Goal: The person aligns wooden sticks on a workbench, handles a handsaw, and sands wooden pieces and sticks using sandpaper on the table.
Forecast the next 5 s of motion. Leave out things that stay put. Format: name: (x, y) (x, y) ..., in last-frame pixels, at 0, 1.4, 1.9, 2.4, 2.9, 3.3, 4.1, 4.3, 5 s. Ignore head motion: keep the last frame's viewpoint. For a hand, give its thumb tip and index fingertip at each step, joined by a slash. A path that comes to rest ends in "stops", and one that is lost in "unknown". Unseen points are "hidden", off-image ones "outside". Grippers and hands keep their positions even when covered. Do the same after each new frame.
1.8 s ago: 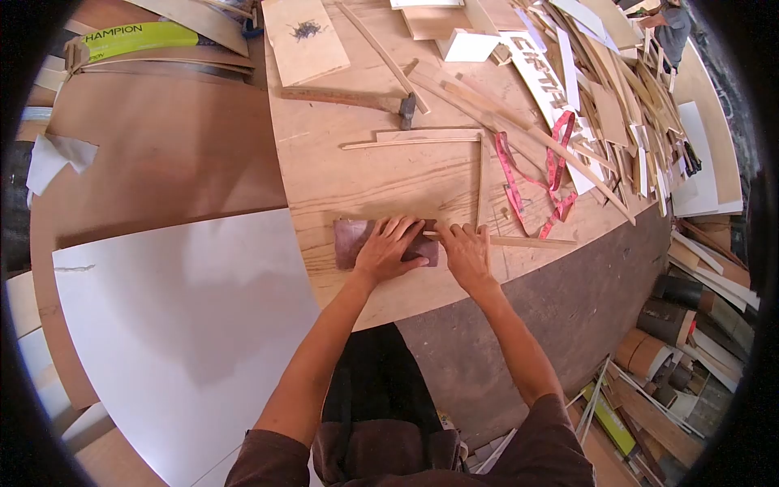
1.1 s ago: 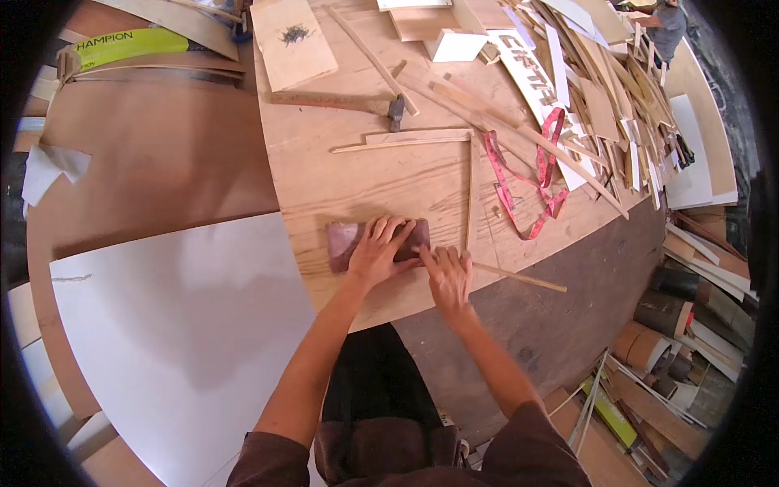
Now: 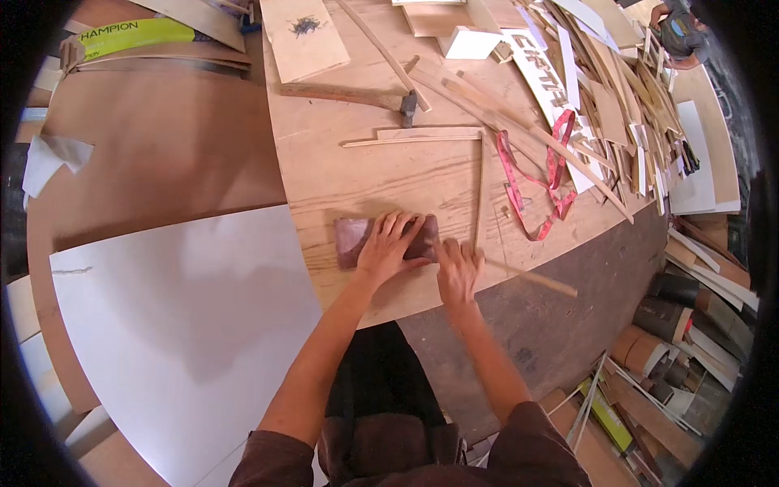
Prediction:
thin wooden stick with angled ends: (504, 267) (499, 276) (501, 249) (489, 276) (490, 279) (490, 272) (496, 258) (494, 270) (500, 250)
right hand: (447, 253)/(438, 234) (444, 268)/(436, 248) (446, 241)/(439, 224) (439, 245)/(434, 223) (438, 250)/(435, 221) (439, 246)/(433, 220) (439, 239)/(432, 218) (436, 256)/(426, 238) (439, 248)/(429, 229)

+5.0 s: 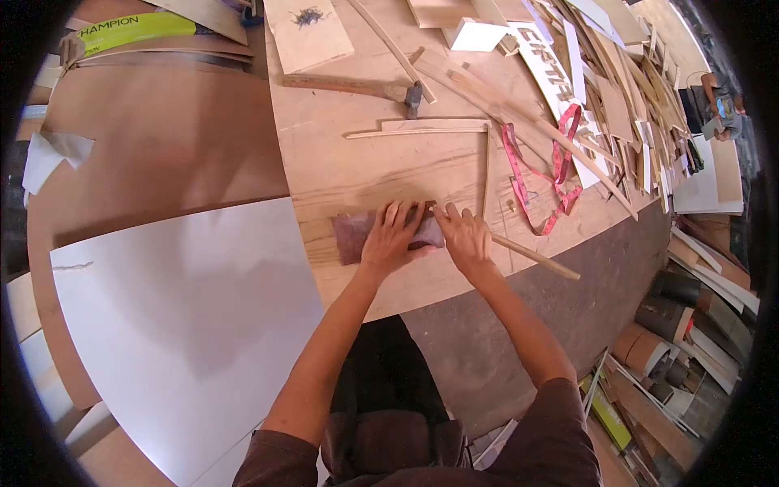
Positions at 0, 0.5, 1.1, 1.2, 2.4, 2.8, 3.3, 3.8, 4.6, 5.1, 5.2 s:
thin wooden stick with angled ends: (505, 243) (496, 265) (497, 268) (501, 246) (504, 253) (499, 256) (498, 262) (484, 284) (499, 254) (488, 282) (500, 256)
right hand: (443, 241)/(433, 221) (435, 250)/(427, 232) (440, 251)/(431, 231) (443, 236)/(433, 217) (440, 240)/(431, 222) (443, 226)/(438, 203) (439, 241)/(434, 221) (433, 251)/(426, 227) (443, 230)/(438, 205) (437, 250)/(432, 231) (439, 243)/(434, 224)

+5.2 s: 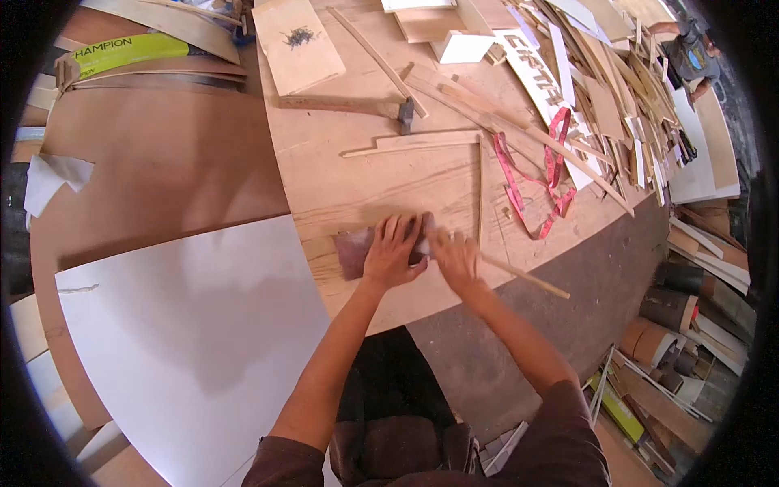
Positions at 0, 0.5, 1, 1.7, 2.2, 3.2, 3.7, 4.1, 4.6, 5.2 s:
thin wooden stick with angled ends: (498, 263) (486, 286) (496, 264) (486, 288) (486, 280) (486, 291) (488, 277) (484, 296) (496, 321) (508, 408)
reddish-brown sandpaper sheet: (386, 248) (386, 247) (386, 248) (387, 248) (383, 250) (387, 248) (384, 249) (386, 249) (382, 249) (376, 301)
left hand: (425, 258)/(418, 219) (425, 258)/(418, 217) (426, 260)/(420, 217) (421, 260)/(419, 219) (423, 264)/(419, 222) (423, 264)/(419, 220) (423, 264)/(421, 219) (426, 263)/(424, 215) (425, 268)/(416, 212) (496, 408)/(535, 308)
right hand: (438, 254)/(432, 236) (429, 265)/(421, 243) (449, 234)/(446, 215) (429, 267)/(423, 247) (435, 254)/(429, 229) (433, 268)/(425, 248) (434, 247)/(431, 226) (432, 262)/(430, 244) (447, 274)/(445, 257) (541, 409)/(512, 341)

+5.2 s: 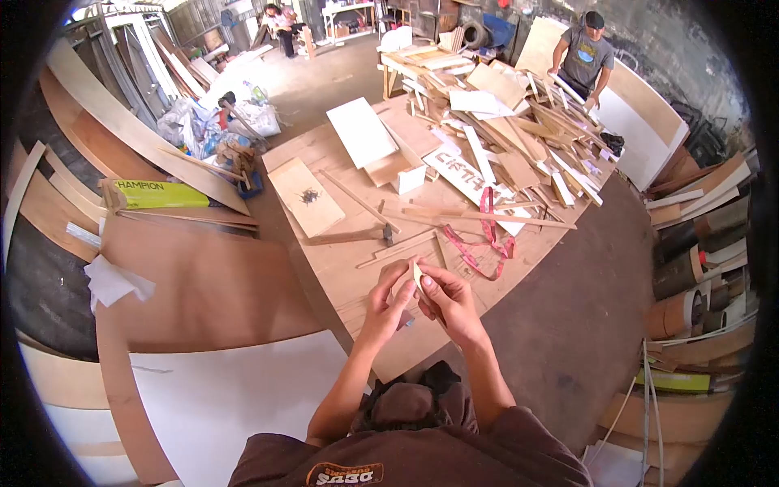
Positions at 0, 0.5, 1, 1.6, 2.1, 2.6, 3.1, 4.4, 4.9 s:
thin wooden stick with angled ends: (424, 290) (385, 300) (421, 327) (417, 332) (408, 333) (434, 342) (441, 328) (456, 308) (462, 295)
left hand: (414, 284)/(414, 259) (386, 306)/(376, 283) (350, 323)/(349, 297) (330, 323)/(342, 311) (334, 329)/(337, 308) (352, 321)/(353, 308) (393, 319)/(376, 302) (412, 319)/(410, 299) (419, 313)/(409, 293)
right hand: (425, 279)/(413, 269) (397, 302)/(380, 289) (367, 328)/(367, 304) (360, 338)/(359, 317) (374, 337)/(372, 315) (400, 336)/(400, 323) (438, 331)/(441, 324) (428, 298)/(429, 280) (431, 297)/(423, 289)

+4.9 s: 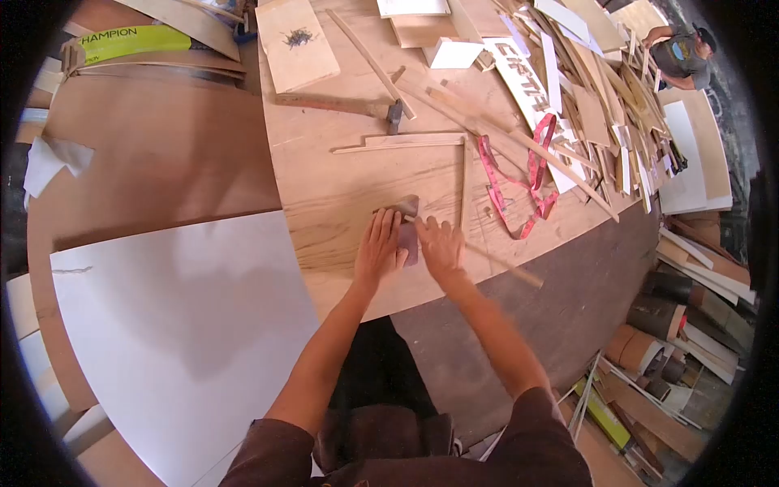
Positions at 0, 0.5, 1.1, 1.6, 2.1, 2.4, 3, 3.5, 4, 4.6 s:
thin wooden stick with angled ends: (473, 248) (466, 273) (476, 239) (469, 276) (469, 258) (469, 277) (463, 267) (466, 286) (469, 255) (474, 246)
right hand: (427, 233)/(421, 216) (424, 250)/(420, 231) (428, 229)/(420, 211) (426, 252)/(417, 234) (426, 238)/(418, 218) (425, 256)/(418, 236) (425, 239)/(419, 219) (424, 263)/(417, 241) (426, 234)/(418, 215) (424, 223)/(421, 213)

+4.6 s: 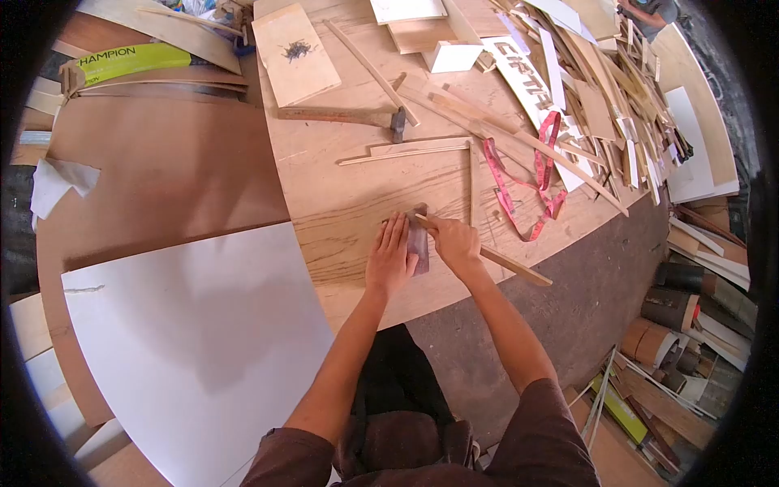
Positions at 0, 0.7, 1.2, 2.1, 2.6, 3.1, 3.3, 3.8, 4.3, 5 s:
thin wooden stick with angled ends: (484, 251) (470, 271) (479, 288) (485, 260) (480, 257) (476, 289) (477, 264) (474, 278) (480, 291) (473, 289)
right hand: (433, 230)/(430, 220) (431, 242)/(428, 221) (439, 265)/(430, 245) (439, 247)/(432, 230) (436, 236)/(429, 216) (433, 264)/(428, 245) (434, 243)/(427, 222) (431, 250)/(427, 229) (438, 268)/(432, 249) (432, 258)/(430, 240)

